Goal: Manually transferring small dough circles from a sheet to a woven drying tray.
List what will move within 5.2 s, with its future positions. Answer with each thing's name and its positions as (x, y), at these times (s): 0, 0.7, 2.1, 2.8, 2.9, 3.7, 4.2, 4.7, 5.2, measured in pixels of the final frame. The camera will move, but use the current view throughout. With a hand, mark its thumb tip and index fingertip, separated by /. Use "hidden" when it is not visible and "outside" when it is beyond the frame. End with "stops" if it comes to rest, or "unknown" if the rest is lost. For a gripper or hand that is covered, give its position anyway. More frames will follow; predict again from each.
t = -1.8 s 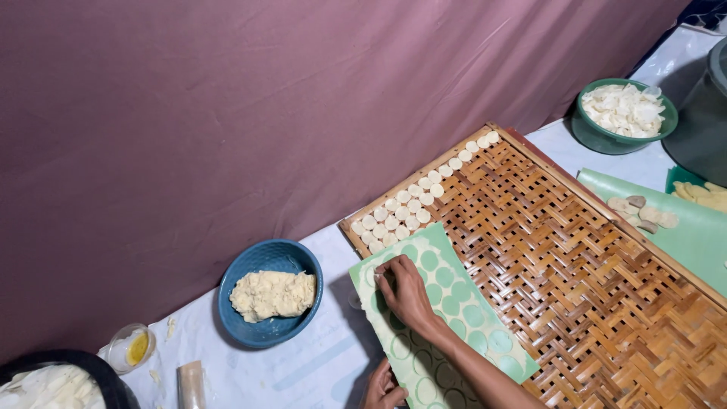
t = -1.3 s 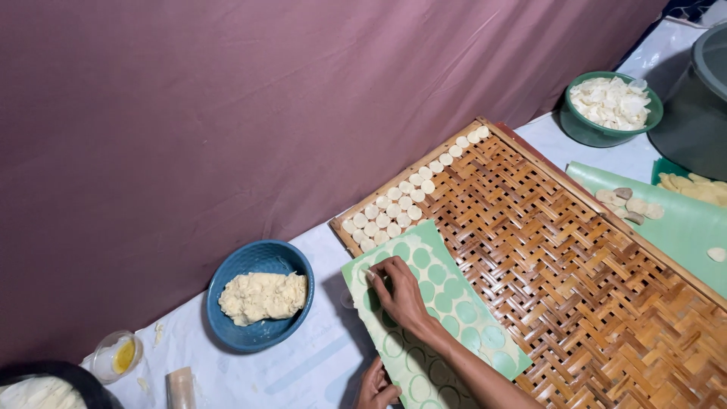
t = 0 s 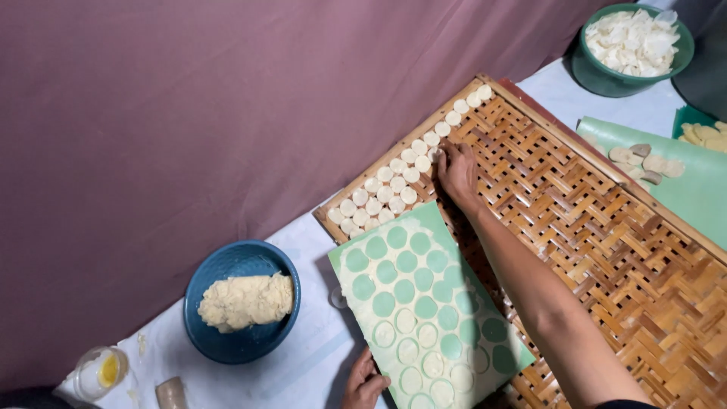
green plastic sheet with cut dough: (423, 309) (422, 310) (421, 312) (424, 310) (424, 311) (429, 300) (434, 308) (445, 310) (446, 307)
small dough circle: (406, 320) (403, 321) (429, 226) (450, 148) (449, 149) (452, 143) stops
small dough circle: (384, 334) (385, 332) (381, 333) (384, 333) (383, 332) (388, 312) (385, 332) (400, 335) (413, 335)
small dough circle: (478, 360) hidden (476, 358) (477, 364) (476, 365) (484, 361) (490, 358) (503, 357) (498, 357)
small dough circle: (442, 392) (445, 391) (439, 392) hidden hidden (439, 382) (448, 385) (457, 387) (466, 390)
small dough circle: (410, 381) (413, 377) (408, 378) (409, 378) (408, 378) (409, 363) (417, 367) (424, 371) (432, 376)
left hand: (383, 384)/(384, 341) (389, 380)/(387, 334) (383, 379)/(386, 334) (381, 383)/(381, 337) (379, 383)/(380, 336) (392, 363)/(379, 314) (389, 354)/(398, 335) (398, 359)/(408, 338) (397, 357)/(411, 336)
right hand: (442, 152)/(443, 145) (411, 321)/(409, 308) (437, 226)/(433, 220) (457, 144)/(460, 146) (454, 143)/(456, 143) (404, 320)/(397, 303) (399, 338)/(387, 317) (406, 333)/(408, 319) (410, 337)/(406, 327)

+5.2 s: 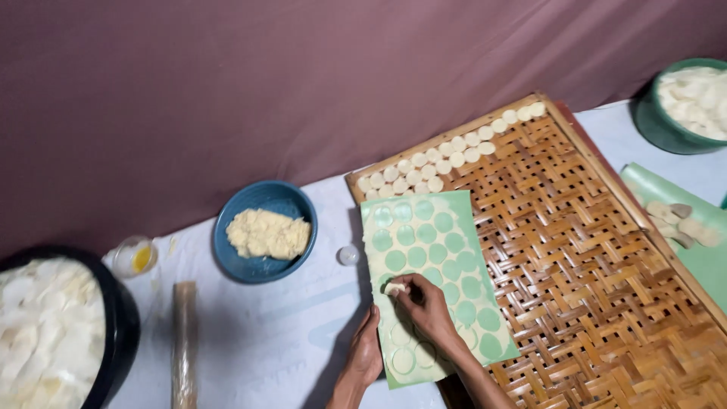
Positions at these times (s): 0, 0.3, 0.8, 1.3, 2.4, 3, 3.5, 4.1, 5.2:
green plastic sheet with cut dough: (432, 284) (433, 279) (417, 251) (423, 240) (409, 210) (420, 226) (423, 221) (425, 232) (426, 218)
small dough circle: (394, 289) (439, 271) (482, 223) (501, 144) (505, 127) stops
small dough circle: hidden (428, 294) (422, 259) (427, 245) (423, 217) (436, 234) (457, 207) (516, 134) (515, 119)
small dough circle: hidden (408, 297) (402, 266) (408, 248) (407, 223) (416, 244) (419, 236) (417, 241) (425, 229)
small dough circle: hidden (421, 321) (415, 289) (419, 277) (420, 252) (428, 270) (430, 264) (427, 271) hidden
small dough circle: (462, 339) (460, 338) (456, 295) (459, 284) hidden hidden hidden (466, 273) (474, 260)
small dough circle: hidden (440, 344) (437, 305) (441, 293) (442, 263) (449, 270) (454, 277) (450, 284) hidden
small dough circle: (425, 356) (418, 347) (416, 312) (420, 300) (425, 275) (435, 292) (435, 286) (431, 294) hidden
small dough circle: (400, 335) (397, 323) (393, 295) (397, 282) (400, 262) (409, 279) (409, 273) (406, 280) (413, 271)
left hand: (375, 309)/(393, 299) (375, 298)/(391, 289) (368, 273)/(380, 262) (373, 261)/(384, 250) (373, 246)/(379, 234) (382, 261)/(385, 252) (383, 255)/(390, 244) (379, 261)/(386, 250) (387, 253)/(391, 241)
right hand: (392, 294)/(391, 285) (437, 279)/(440, 261) (486, 227)/(495, 213) (503, 153)/(502, 147) (449, 251)/(447, 239) (430, 242)/(434, 236) (452, 218)/(447, 212) (517, 135)/(516, 133) (424, 254)/(422, 243)

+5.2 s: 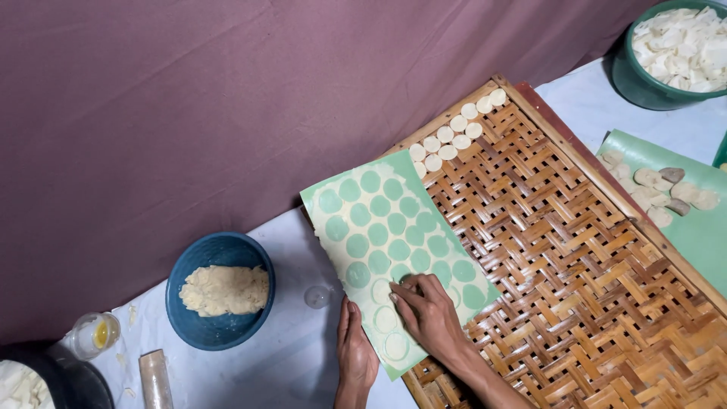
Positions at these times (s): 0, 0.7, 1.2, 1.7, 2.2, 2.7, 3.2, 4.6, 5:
small dough circle: (383, 292) (418, 241) (485, 138) (491, 126) (483, 120) stops
right hand: (394, 301)/(391, 287) (427, 239)/(423, 235) (493, 133)/(492, 136) (494, 120)/(501, 114) (415, 271)/(407, 263) (413, 303)/(414, 297) (413, 307)/(415, 299) (410, 311)/(412, 305) (408, 313)/(413, 304)

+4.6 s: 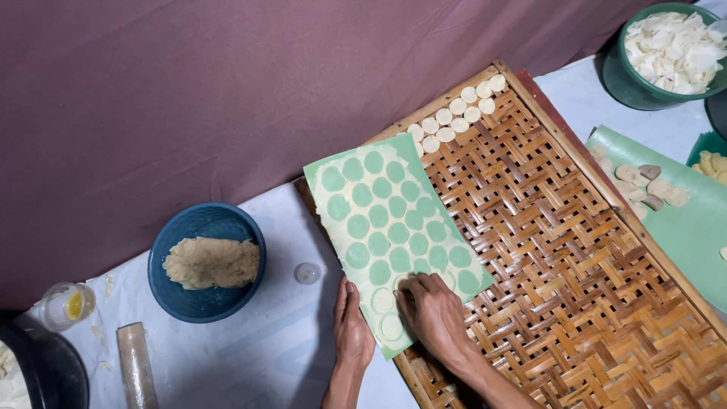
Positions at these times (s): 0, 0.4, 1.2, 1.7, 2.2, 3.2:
green plastic sheet with cut dough: (390, 239) (390, 240) (387, 239) (391, 244) (392, 246) (372, 236)
small dough circle: (403, 286) (404, 285) (438, 276) (467, 177) (497, 107) (497, 100)
small dough circle: (446, 282) (446, 281) (447, 284) (447, 286) (444, 284) (435, 268)
small dough circle: hidden hidden (429, 297) (429, 302) (425, 306) (416, 290)
right hand: (404, 293)/(406, 287) (403, 295)/(408, 286) (454, 274)/(446, 275) (477, 175)/(476, 176) (516, 108)/(514, 103) (444, 270)/(440, 268)

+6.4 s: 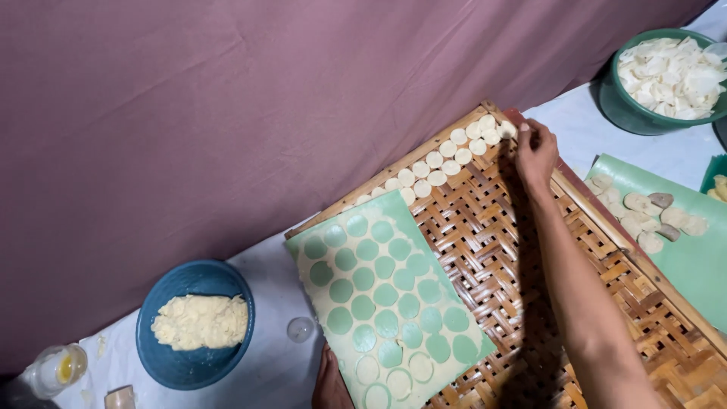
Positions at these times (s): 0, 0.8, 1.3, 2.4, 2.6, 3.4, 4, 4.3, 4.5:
green plastic sheet with cut dough: (386, 299) (367, 324) (346, 339) (247, 351) (246, 342) (275, 327) (261, 336) (243, 351) (242, 352)
small dough circle: (421, 367) (411, 398) outside outside outside (401, 232) (394, 223) stops
small dough circle: (399, 383) outside outside outside outside (338, 396) outside outside outside
small dough circle: (368, 369) (364, 391) outside outside outside (309, 399) outside outside outside
left hand: (331, 357)/(340, 333) (332, 386)/(339, 345) outside/(338, 401) outside outside outside/(294, 393) outside/(288, 404) outside outside
right hand: (518, 131)/(522, 131) (439, 401)/(444, 384) outside outside outside/(336, 401) (409, 234)/(406, 218) (404, 238)/(424, 209) (335, 403)/(329, 389) outside

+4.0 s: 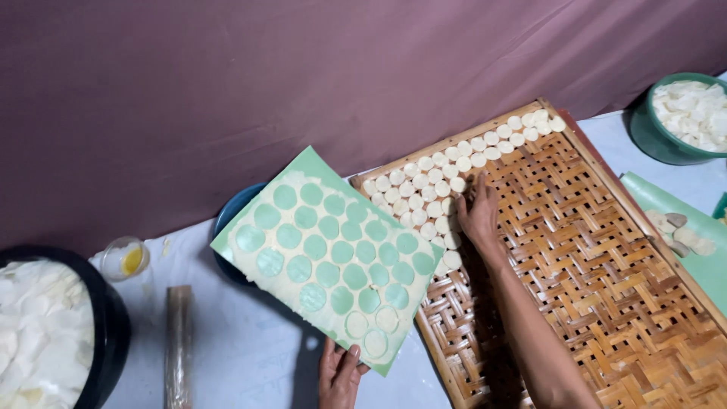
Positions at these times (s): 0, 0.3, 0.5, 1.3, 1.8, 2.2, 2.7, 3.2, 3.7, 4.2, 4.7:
green plastic sheet with cut dough: (329, 257) (320, 259) (318, 260) (326, 250) (330, 255) (326, 251) (338, 248) (341, 244) (346, 244) (348, 253) (339, 246)
small dough circle: (387, 319) (378, 327) (372, 330) (428, 264) (462, 194) stops
small dough circle: (357, 325) (349, 331) (346, 333) (356, 322) (358, 324) (356, 321) (366, 320) (368, 322) (381, 309) (466, 208) (468, 207)
left hand: (356, 353)/(344, 320) (350, 356)/(341, 322) (348, 360)/(339, 327) (357, 350)/(345, 317) (357, 353)/(342, 319) (357, 348)/(344, 313) (366, 345)/(356, 315) (370, 347)/(364, 318) (372, 347)/(362, 316) (372, 350)/(361, 316) (369, 344)/(361, 311)
right hand: (458, 198)/(480, 173) (399, 306)/(393, 296) (385, 336)/(380, 318) (438, 261)/(434, 254) (469, 194)/(468, 189) (458, 202)/(476, 185) (387, 333)/(379, 316) (377, 331)/(380, 319) (387, 311)/(392, 294) (466, 207)/(467, 203) (449, 241)/(453, 233)

